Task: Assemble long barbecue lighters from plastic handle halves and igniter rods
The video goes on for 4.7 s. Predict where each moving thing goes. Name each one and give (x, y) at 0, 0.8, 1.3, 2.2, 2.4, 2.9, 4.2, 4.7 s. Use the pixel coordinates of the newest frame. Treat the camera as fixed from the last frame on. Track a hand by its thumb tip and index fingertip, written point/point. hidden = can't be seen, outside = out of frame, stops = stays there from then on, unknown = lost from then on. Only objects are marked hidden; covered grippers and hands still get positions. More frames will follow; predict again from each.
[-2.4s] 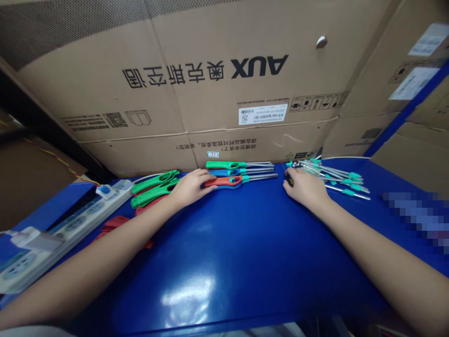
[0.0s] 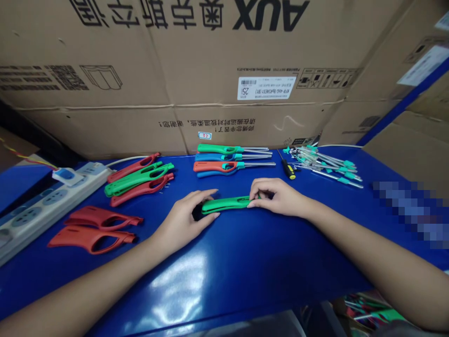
green handle half: (227, 201) (231, 203) (220, 194) stops
green handle half: (227, 207) (241, 231) (242, 226) (224, 214) (215, 215) (206, 220) (216, 215) (216, 215)
metal igniter rod with teal clip: hidden hidden (335, 175) (285, 167) (273, 186) (247, 210) (241, 218) (244, 217)
left hand: (217, 212)/(220, 191) (219, 214)/(221, 196) (227, 236)/(233, 222) (213, 222)/(218, 213) (215, 224)/(216, 199) (223, 220)/(228, 210) (232, 231)/(229, 227) (235, 239)/(233, 219)
right hand: (249, 206)/(253, 204) (257, 217)/(278, 215) (332, 170)/(328, 167) (283, 174)/(283, 170) (266, 192)/(269, 186) (246, 215)/(247, 211) (260, 220)/(227, 222) (262, 216)/(233, 217)

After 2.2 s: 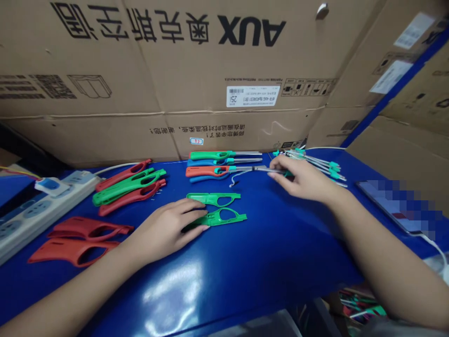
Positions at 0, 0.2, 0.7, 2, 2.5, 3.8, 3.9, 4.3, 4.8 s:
green handle half: (216, 218) (207, 220) (197, 224) (207, 219) stops
metal igniter rod with teal clip: (274, 170) (263, 189) (238, 213) (233, 221) (236, 220) (252, 205) (253, 205) stops
left hand: (205, 227)/(210, 217) (207, 229)/(208, 203) (215, 224)/(219, 214) (223, 234)/(221, 231) (227, 242)/(225, 222) (206, 218)/(213, 215) (207, 218)/(214, 214) stops
right hand: (272, 177)/(272, 172) (256, 194)/(258, 189) (237, 218)/(238, 214) (251, 222)/(219, 226) (253, 218)/(225, 221) (242, 211)/(241, 211) (242, 211)/(240, 210) (243, 210)/(236, 211) (244, 211)/(244, 215)

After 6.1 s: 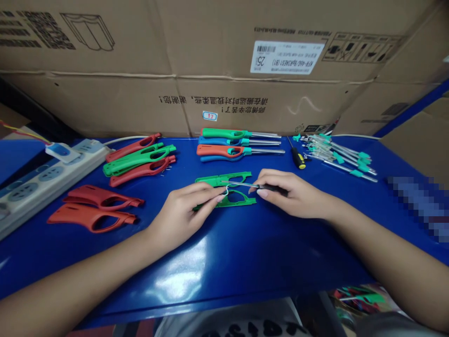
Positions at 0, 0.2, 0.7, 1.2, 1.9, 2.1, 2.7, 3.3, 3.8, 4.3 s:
metal igniter rod with teal clip: (271, 188) (272, 190) (274, 192) (261, 219) (262, 225) (262, 227) (268, 202) (269, 193) (270, 196) (271, 198)
left hand: (222, 200)/(230, 193) (222, 203)/(233, 195) (221, 201)/(222, 161) (237, 217)/(243, 214) (241, 226)/(247, 225) (242, 228)/(247, 228) (236, 218)/(238, 186) (222, 202)/(230, 195) stops
right hand: (259, 194)/(253, 196) (257, 194)/(252, 198) (258, 198)/(247, 203) (247, 227)/(255, 243) (253, 230)/(259, 248) (251, 233)/(250, 245) (253, 207)/(250, 211) (260, 196)/(246, 192) (262, 201)/(250, 201) (259, 202)/(250, 202)

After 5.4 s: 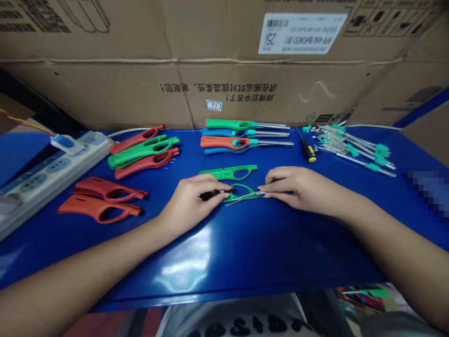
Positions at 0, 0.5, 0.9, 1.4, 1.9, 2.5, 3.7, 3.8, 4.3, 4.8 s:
left hand: (228, 194)/(233, 189) (229, 194)/(233, 189) (228, 194)/(233, 190) (227, 195)/(233, 189) (224, 191)/(229, 187) (221, 187)/(226, 187) (224, 189)/(227, 190) stops
right hand: (266, 195)/(259, 197) (267, 195)/(260, 196) (262, 197)/(255, 194) (257, 195)/(252, 192) (252, 193)/(252, 191) (256, 196)/(247, 195) (252, 196)/(252, 194) (251, 196)/(252, 194) (250, 200)/(252, 198) (253, 203)/(257, 201)

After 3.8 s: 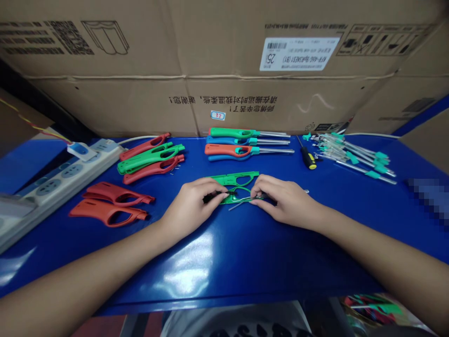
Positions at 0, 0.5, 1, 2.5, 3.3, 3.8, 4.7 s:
green handle half: (230, 197) (230, 197) (229, 197) (234, 206) (235, 204) stops
left hand: (227, 195)/(230, 195) (228, 194)/(230, 195) (227, 196)/(230, 198) (233, 216)/(239, 201) (227, 218)/(239, 201) (221, 217)/(240, 209) (222, 215)/(238, 210)
right hand: (254, 201)/(254, 199) (253, 205)/(254, 204) (256, 209)/(259, 206) (253, 204)/(249, 200) (259, 210)/(255, 204) (259, 214)/(265, 214) (257, 208)/(251, 208)

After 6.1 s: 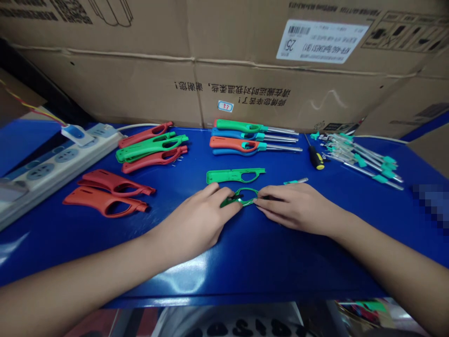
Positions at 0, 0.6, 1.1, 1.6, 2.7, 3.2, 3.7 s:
metal igniter rod with teal clip: (282, 189) (284, 189) (299, 199) stops
small teal plastic part: hidden hidden hidden hidden hidden (344, 142) (290, 175)
left hand: (226, 214)/(240, 209) (226, 214)/(242, 210) (226, 211)/(243, 206) (231, 208)/(242, 202) (233, 210)/(241, 202) (232, 209)/(242, 202) (234, 207)/(246, 195)
right hand: (265, 209)/(254, 204) (263, 209)/(256, 205) (308, 154)/(300, 147) (335, 152)/(337, 150) (325, 155)/(335, 155) (335, 142)/(339, 145) (288, 160)/(282, 164)

